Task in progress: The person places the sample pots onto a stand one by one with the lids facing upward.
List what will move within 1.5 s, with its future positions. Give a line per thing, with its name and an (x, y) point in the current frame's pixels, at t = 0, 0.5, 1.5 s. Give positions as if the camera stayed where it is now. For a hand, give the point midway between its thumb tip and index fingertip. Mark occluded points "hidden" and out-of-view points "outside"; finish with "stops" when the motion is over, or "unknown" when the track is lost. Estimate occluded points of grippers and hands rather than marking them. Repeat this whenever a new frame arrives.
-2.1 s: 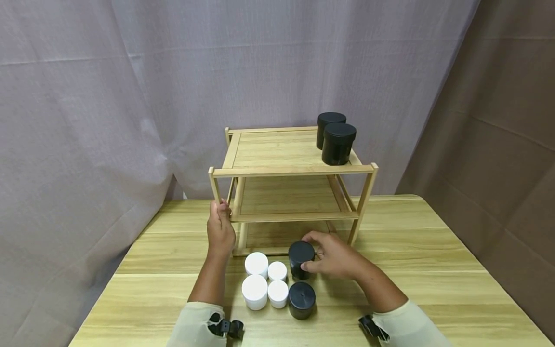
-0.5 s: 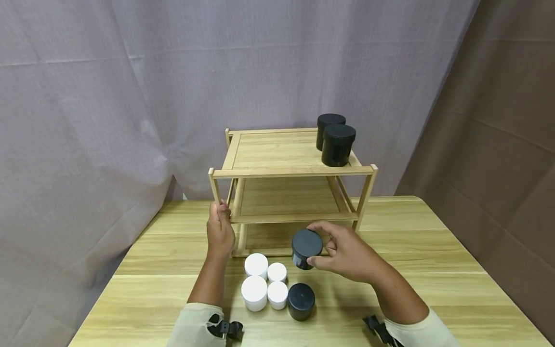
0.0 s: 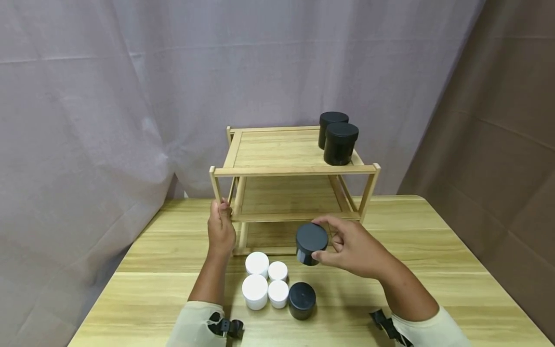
large black sample pot: (311, 242) (313, 236) (317, 223)
right hand: (320, 239) (322, 232) (327, 216)

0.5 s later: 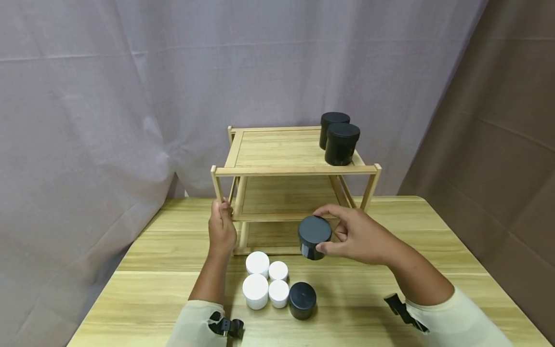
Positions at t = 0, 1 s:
large black sample pot: (314, 236) (318, 223)
right hand: (323, 232) (328, 216)

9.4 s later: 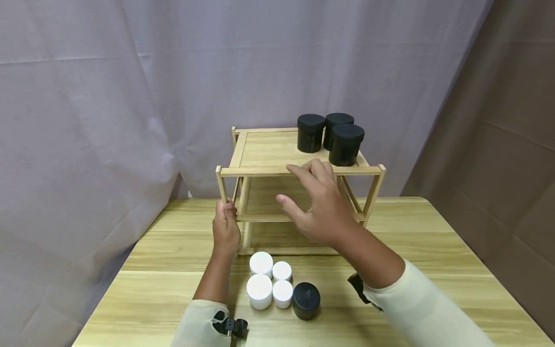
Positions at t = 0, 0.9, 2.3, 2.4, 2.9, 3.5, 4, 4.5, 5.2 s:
short black sample pot: (306, 300) (306, 300) (306, 300) (306, 300) (306, 300) (306, 300) (307, 300) (307, 296) (307, 278)
right hand: (292, 182) (308, 227) (316, 283) (318, 287) (318, 298) (319, 299) (320, 299) (319, 294) (319, 278)

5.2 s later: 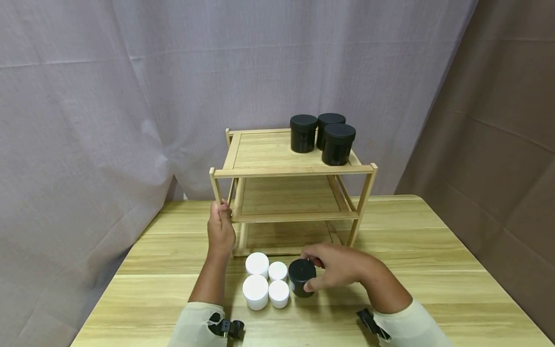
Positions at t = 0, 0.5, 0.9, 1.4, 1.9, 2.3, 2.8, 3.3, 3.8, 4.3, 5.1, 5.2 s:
short black sample pot: (302, 277) (303, 268) (304, 261) (307, 247) (307, 239) (309, 234) (314, 228) (317, 222) (322, 214) (319, 207) (318, 178) (318, 171)
right hand: (314, 277) (314, 270) (314, 263) (316, 250) (316, 239) (318, 234) (323, 228) (325, 221) (331, 215) (329, 207) (327, 177) (327, 171)

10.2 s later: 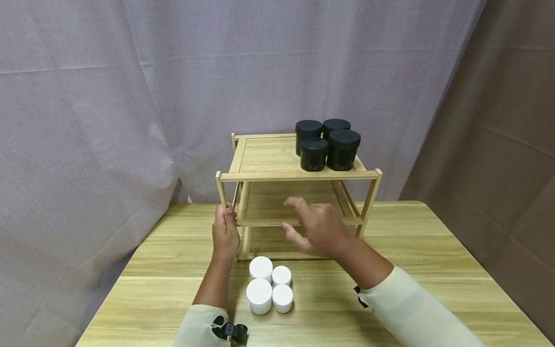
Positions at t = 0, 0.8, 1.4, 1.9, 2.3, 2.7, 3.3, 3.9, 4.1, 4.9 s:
right hand: (294, 213) (295, 239) (302, 242) (292, 256) (291, 261) (292, 266) (292, 271) (292, 274) stops

